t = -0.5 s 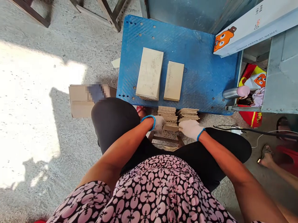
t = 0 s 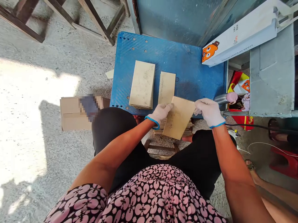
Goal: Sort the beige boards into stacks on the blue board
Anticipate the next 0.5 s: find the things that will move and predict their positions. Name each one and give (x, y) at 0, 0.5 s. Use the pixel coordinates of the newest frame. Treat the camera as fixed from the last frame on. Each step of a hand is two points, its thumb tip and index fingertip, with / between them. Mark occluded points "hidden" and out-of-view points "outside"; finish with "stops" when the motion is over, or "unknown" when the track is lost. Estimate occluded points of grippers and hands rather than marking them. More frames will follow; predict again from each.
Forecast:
beige rectangular board: (179, 118) (174, 102)
left hand: (176, 103)/(174, 109) (167, 84)/(169, 91)
right hand: (194, 102)/(193, 107) (166, 101)/(188, 91)

